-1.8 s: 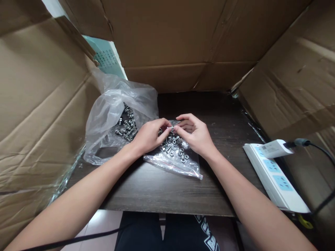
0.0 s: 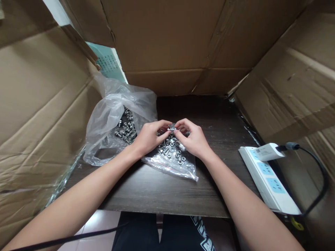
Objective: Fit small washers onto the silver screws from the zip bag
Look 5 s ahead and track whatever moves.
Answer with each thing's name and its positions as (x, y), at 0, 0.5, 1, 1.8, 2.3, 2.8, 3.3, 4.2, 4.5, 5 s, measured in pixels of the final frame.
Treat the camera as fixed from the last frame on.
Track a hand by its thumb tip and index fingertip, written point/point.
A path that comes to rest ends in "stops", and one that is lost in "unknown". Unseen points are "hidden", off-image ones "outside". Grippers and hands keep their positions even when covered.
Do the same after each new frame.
right hand: (174, 131)/(175, 129) (174, 131)/(174, 126) (175, 128)/(172, 125) (177, 128)/(173, 121) (176, 126)/(171, 123) (177, 127)/(172, 122) (176, 128)/(171, 123) (177, 127)/(172, 122) (177, 126)/(171, 123) (176, 132)/(173, 120)

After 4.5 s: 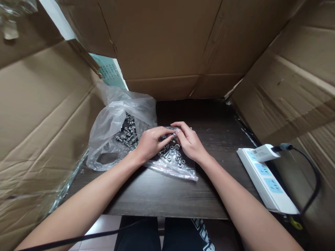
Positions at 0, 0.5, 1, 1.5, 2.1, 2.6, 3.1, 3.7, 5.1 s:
right hand: (176, 130)/(171, 127) (175, 136)/(172, 124) (175, 135)/(173, 123) (175, 136)/(172, 124) (174, 132)/(171, 127) (176, 136)/(172, 125) (175, 131)/(171, 126) stops

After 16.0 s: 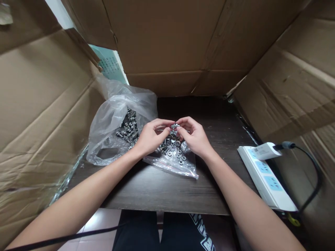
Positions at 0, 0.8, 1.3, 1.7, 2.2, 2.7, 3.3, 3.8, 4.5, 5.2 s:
left hand: (171, 128)/(175, 124) (173, 130)/(172, 127) (173, 130)/(174, 128) (176, 131)/(176, 126) (175, 131)/(175, 120) (176, 130)/(173, 120) (177, 133)/(175, 124) stops
right hand: (175, 128)/(176, 125) (175, 130)/(174, 123) (172, 128)/(172, 126) (175, 125)/(173, 123) (179, 119)/(177, 129) (174, 126)/(174, 128) (174, 125)/(175, 125) (173, 130)/(172, 123) (172, 130)/(173, 123) (176, 124)/(175, 125)

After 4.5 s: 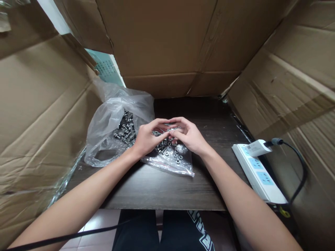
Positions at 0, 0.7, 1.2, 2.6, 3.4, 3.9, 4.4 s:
small metal washer: (171, 132) (174, 126) (172, 129) (171, 129) (171, 130) (170, 129) (175, 126)
left hand: (171, 133)/(171, 122) (171, 133)/(170, 122) (171, 132)/(170, 123) (171, 133)/(170, 123) (171, 132)/(171, 122) (171, 133)/(170, 121) (171, 134)/(165, 132)
right hand: (168, 130)/(169, 123) (172, 124)/(172, 126) (172, 128)/(171, 122) (168, 128)/(169, 129) (168, 130)/(168, 127) (169, 128)/(170, 127) (173, 124)/(171, 130)

